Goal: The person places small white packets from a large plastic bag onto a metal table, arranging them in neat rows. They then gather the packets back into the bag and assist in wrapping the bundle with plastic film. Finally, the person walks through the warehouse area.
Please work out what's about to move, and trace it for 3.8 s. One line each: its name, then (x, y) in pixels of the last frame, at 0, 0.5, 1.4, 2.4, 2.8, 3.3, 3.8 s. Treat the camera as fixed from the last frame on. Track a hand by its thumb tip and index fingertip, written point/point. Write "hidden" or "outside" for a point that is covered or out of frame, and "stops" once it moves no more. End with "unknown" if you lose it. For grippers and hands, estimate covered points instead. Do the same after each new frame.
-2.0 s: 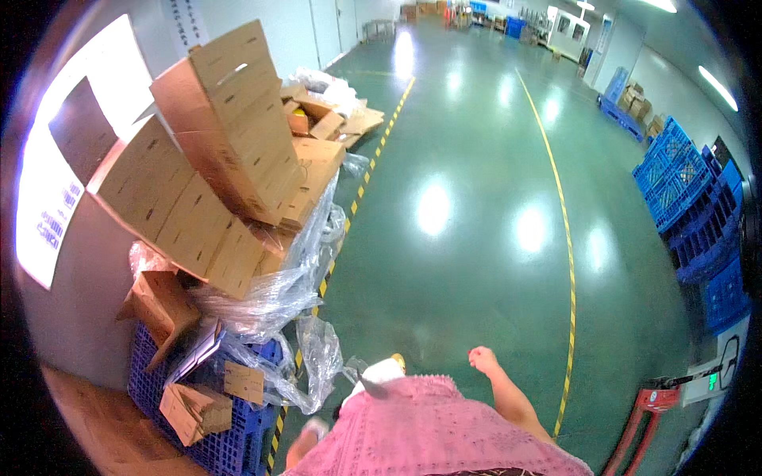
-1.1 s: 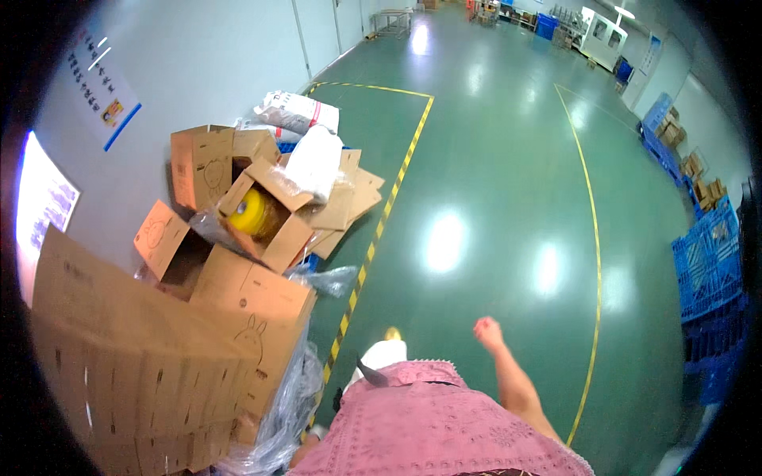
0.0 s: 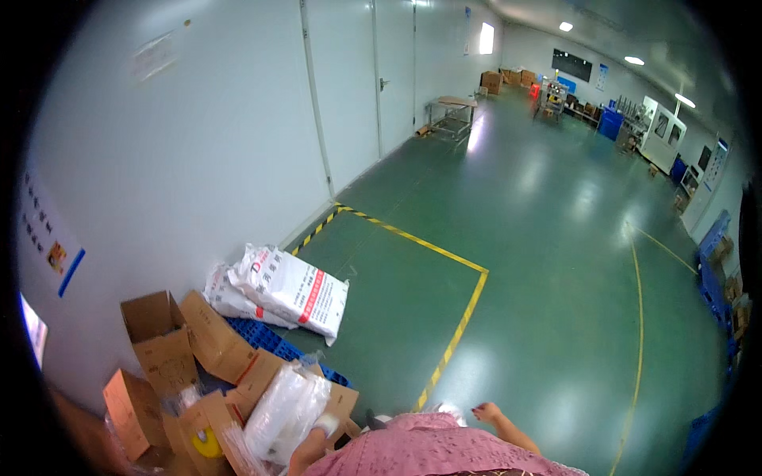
white door with metal lever handle: (396, 71) (396, 71) (396, 71) (401, 74) (448, 77) (467, 84) (467, 84)
left hand: (347, 416)/(344, 415) (367, 303)/(365, 307) (390, 161)/(388, 165) (376, 137)/(375, 140) (390, 135)/(390, 138) (410, 118)/(410, 120) (379, 114)/(378, 116)
right hand: (477, 410)/(479, 413) (480, 286)/(484, 291) (423, 145)/(425, 147) (400, 95)/(400, 99) (437, 108)/(438, 110) (457, 112)/(459, 114) (425, 108)/(425, 110)

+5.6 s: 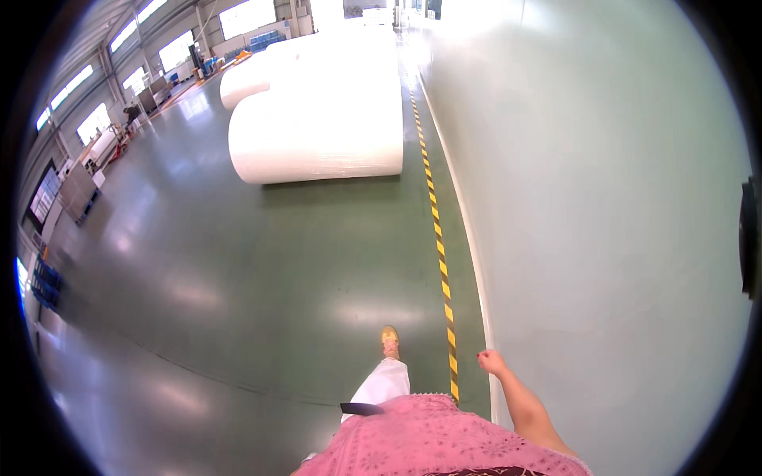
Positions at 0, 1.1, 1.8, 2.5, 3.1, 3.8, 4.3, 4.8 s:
left hand: (320, 446)/(318, 447) (364, 151)/(362, 152) (398, 66)/(397, 66) (405, 41)/(406, 41) (392, 38)/(392, 38) (392, 34)/(392, 35) (397, 27)/(397, 28) (393, 25)/(393, 26)
right hand: (478, 357)/(477, 359) (451, 138)/(451, 142) (437, 90)/(437, 92) (429, 72)/(429, 74) (412, 53)/(413, 54) (408, 40)/(408, 42) (410, 39)/(410, 40) (404, 34)/(404, 35)

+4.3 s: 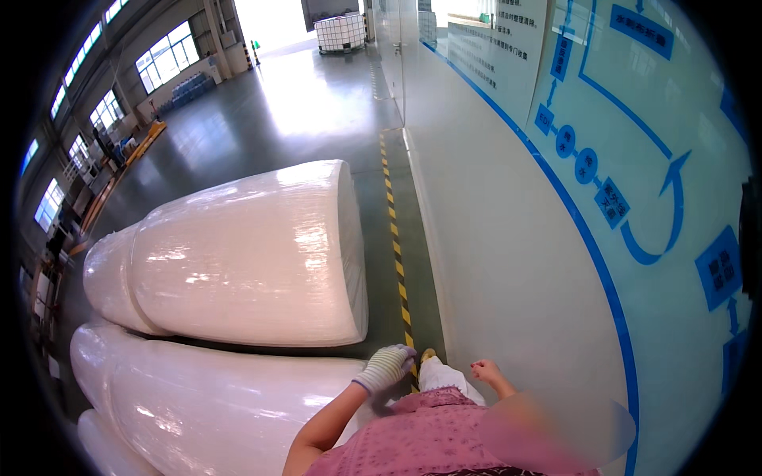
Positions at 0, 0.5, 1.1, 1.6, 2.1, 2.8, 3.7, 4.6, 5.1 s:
left hand: (412, 361)/(414, 355) (378, 207)/(379, 208) (368, 117)/(369, 118) (328, 156)/(326, 160) (338, 78)/(339, 80) (325, 86)/(325, 88) (332, 64)/(332, 66) (338, 54)/(337, 55) (349, 39)/(349, 40)
right hand: (473, 369)/(471, 368) (432, 219)/(431, 222) (429, 167)/(431, 171) (388, 103)/(389, 106) (391, 103)/(392, 104) (363, 68)/(364, 70) (358, 51)/(359, 53) (370, 35)/(373, 35) (381, 26)/(383, 27)

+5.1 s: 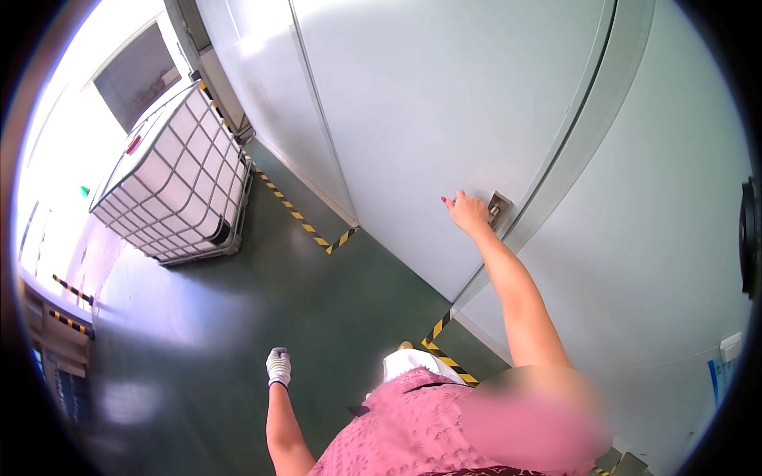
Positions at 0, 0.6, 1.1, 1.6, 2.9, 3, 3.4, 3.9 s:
white door with metal lever handle: (441, 131) (451, 93) (463, 91) (472, 116) hidden hidden hidden hidden
left hand: (286, 357)/(288, 354) (367, 257)/(366, 260) (392, 228)/(392, 231) (423, 266)/(421, 267) (498, 213)/(495, 216) (494, 203)/(492, 207) (460, 169)/(459, 173) (451, 133)/(451, 137)
right hand: (450, 209)/(463, 205) (488, 180)/(491, 185) (497, 177)/(502, 179) (485, 203)/(492, 202) (514, 162)/(513, 164) (515, 164)/(514, 166) (524, 160)/(526, 162) (456, 87)/(456, 89)

